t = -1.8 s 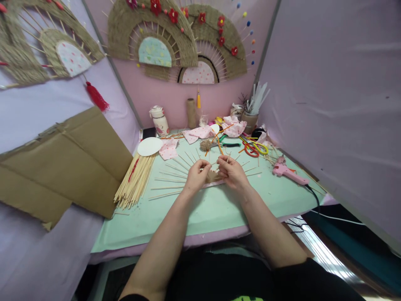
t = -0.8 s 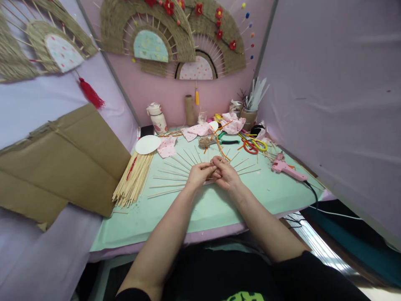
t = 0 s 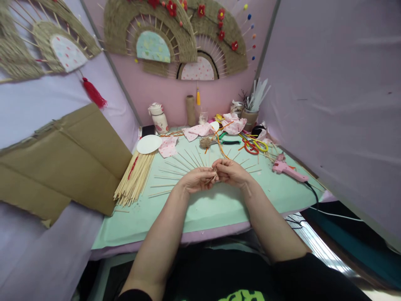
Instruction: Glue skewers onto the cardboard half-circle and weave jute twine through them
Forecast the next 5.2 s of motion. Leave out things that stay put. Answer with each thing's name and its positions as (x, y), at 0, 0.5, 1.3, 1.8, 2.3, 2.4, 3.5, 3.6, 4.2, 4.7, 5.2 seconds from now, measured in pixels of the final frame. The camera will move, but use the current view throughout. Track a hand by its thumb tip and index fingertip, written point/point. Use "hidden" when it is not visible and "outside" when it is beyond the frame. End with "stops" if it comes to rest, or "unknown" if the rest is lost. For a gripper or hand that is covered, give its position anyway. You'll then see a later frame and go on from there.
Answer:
strand of jute twine: (214, 169) (212, 161) (211, 160) (206, 160) (207, 159) (207, 159) (207, 160) (207, 160) (208, 158) (208, 161) (211, 161)
left hand: (217, 174)/(216, 175) (217, 167)/(213, 161) (204, 157)/(202, 157) (203, 156)/(200, 153) (205, 157)/(203, 154) (205, 157)/(203, 154) (197, 154)/(196, 155) (197, 154)/(196, 155) (204, 156)/(201, 156) (210, 158)/(207, 160) (213, 161)/(209, 168)
right hand: (217, 164)/(214, 167) (212, 161)/(215, 165) (224, 151)/(222, 155) (213, 159)/(213, 160) (211, 161)/(211, 163) (210, 162)/(211, 164) (213, 158)/(213, 164) (213, 159)/(214, 165) (214, 158)/(215, 162) (210, 163)/(209, 165) (213, 162)/(212, 164)

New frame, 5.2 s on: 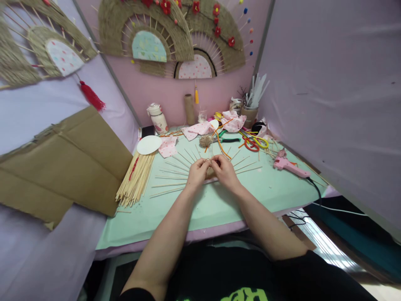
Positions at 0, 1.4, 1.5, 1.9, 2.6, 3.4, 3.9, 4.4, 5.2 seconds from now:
strand of jute twine: (210, 160) (207, 155) (208, 153) (207, 155) (206, 155) (214, 156) (217, 157) (219, 158) (209, 159)
left hand: (212, 160)/(208, 166) (205, 155)/(206, 162) (206, 155)/(206, 162) (206, 154)/(209, 160) (208, 156)/(208, 155) (211, 158)/(215, 159) (216, 163)/(215, 160) (217, 166)/(215, 163) (212, 162)/(208, 161)

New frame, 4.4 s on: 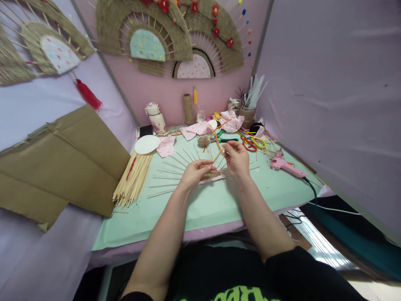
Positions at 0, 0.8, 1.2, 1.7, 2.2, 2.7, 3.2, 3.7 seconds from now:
strand of jute twine: (217, 158) (207, 159) (205, 155) (195, 160) (197, 158) (194, 159) stops
left hand: (215, 166)/(213, 163) (210, 162)/(206, 161) (204, 158)/(201, 158) (195, 153)/(191, 154) (192, 153)/(190, 154) (186, 152)/(185, 154) stops
right hand: (224, 144)/(229, 143) (206, 158)/(206, 154) (209, 151)/(208, 149) (198, 165)/(196, 168) (200, 162)/(199, 168) (205, 160)/(202, 169) (204, 161)/(202, 165) (205, 160)/(201, 164)

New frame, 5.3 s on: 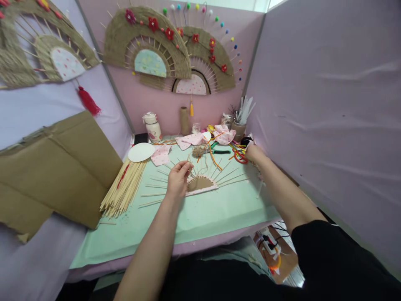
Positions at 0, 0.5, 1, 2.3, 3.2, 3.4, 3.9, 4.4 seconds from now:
strand of jute twine: (191, 166) (192, 167) (193, 167) (204, 174) (180, 165) (181, 165) (180, 168) (183, 167)
red and yellow scissors: (242, 156) (244, 160) (247, 166) (223, 195) (239, 157) stops
left hand: (191, 163)/(189, 162) (191, 163)/(189, 163) (193, 163)/(190, 163) (206, 179)/(207, 180) (175, 158)/(173, 160) (176, 159)/(174, 160) (167, 161)/(166, 161) (168, 162)/(168, 162)

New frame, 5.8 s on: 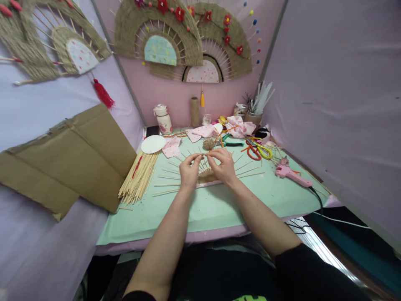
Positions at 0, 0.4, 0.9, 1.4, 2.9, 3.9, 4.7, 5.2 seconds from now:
ball of jute twine: (209, 145) (209, 145) (209, 145) (209, 145) (209, 145) (205, 126) (164, 148) (164, 148)
strand of jute twine: (204, 156) (204, 155) (206, 156) (207, 157) (187, 160) (168, 159) (183, 134) (187, 144)
left hand: (202, 155)/(203, 155) (203, 155)/(203, 154) (205, 156)/(205, 155) (207, 159)/(208, 158) (176, 147)/(178, 150) (152, 171)/(152, 176) (149, 177)/(151, 181) (177, 139)/(177, 142)
right hand: (208, 155)/(205, 157) (205, 157)/(204, 157) (207, 156)/(208, 159) (207, 159)/(205, 157) (195, 167)/(193, 164) (208, 120)/(204, 125) (194, 20)/(187, 27) (195, 140)/(194, 143)

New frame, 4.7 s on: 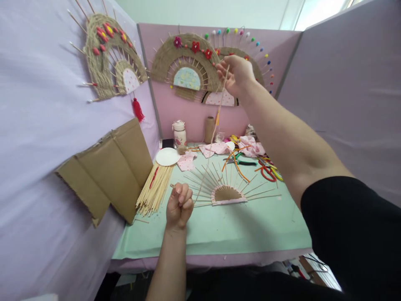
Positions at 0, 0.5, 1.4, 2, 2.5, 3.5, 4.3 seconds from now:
strand of jute twine: (210, 150) (211, 160) (208, 176) (208, 173) (216, 174) stops
left hand: (179, 188)/(178, 193) (203, 154)/(202, 157) (200, 161)/(202, 162) (195, 160)/(196, 161) (216, 168)/(215, 172) (221, 171)/(218, 175) (220, 174)/(219, 176)
right hand: (227, 60)/(221, 65) (217, 157)/(215, 159) (208, 179)/(210, 187) (222, 176)/(220, 177) (220, 176)/(219, 180) (219, 176)/(218, 179) (217, 179)/(216, 177)

